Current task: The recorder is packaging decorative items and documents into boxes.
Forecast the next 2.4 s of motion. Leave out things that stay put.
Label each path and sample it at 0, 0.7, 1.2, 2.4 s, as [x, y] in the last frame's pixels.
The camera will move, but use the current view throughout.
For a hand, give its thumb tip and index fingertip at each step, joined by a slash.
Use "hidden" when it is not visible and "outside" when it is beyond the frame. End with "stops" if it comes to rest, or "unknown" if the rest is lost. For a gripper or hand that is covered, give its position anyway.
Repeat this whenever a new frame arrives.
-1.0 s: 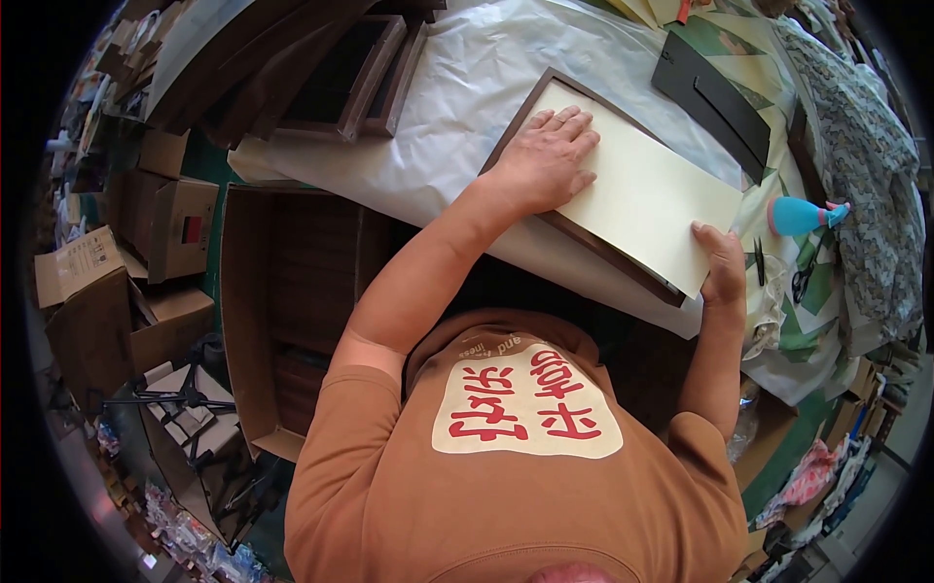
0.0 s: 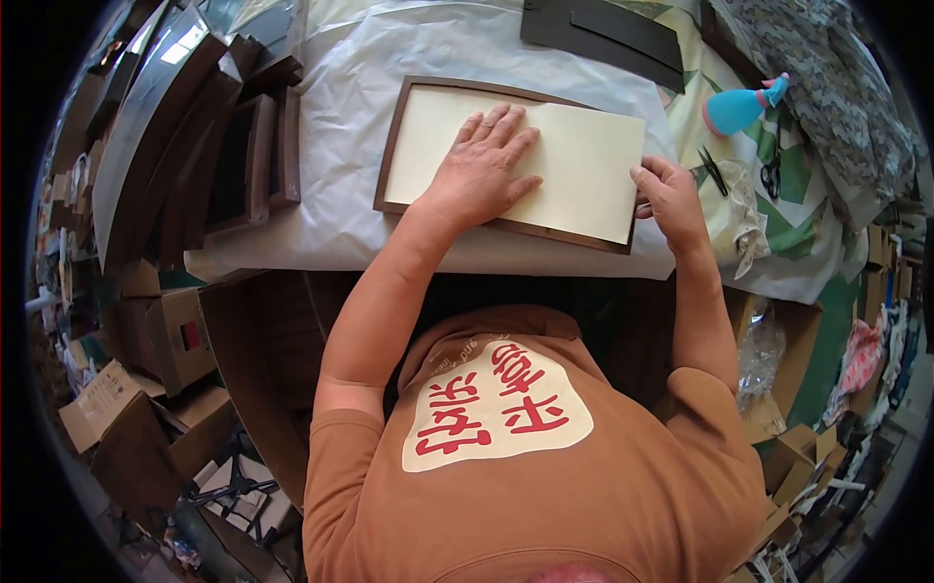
right hand: [631, 178]/[627, 168] [621, 185]/[633, 155] [626, 186]/[634, 158] [604, 37]/[618, 19]

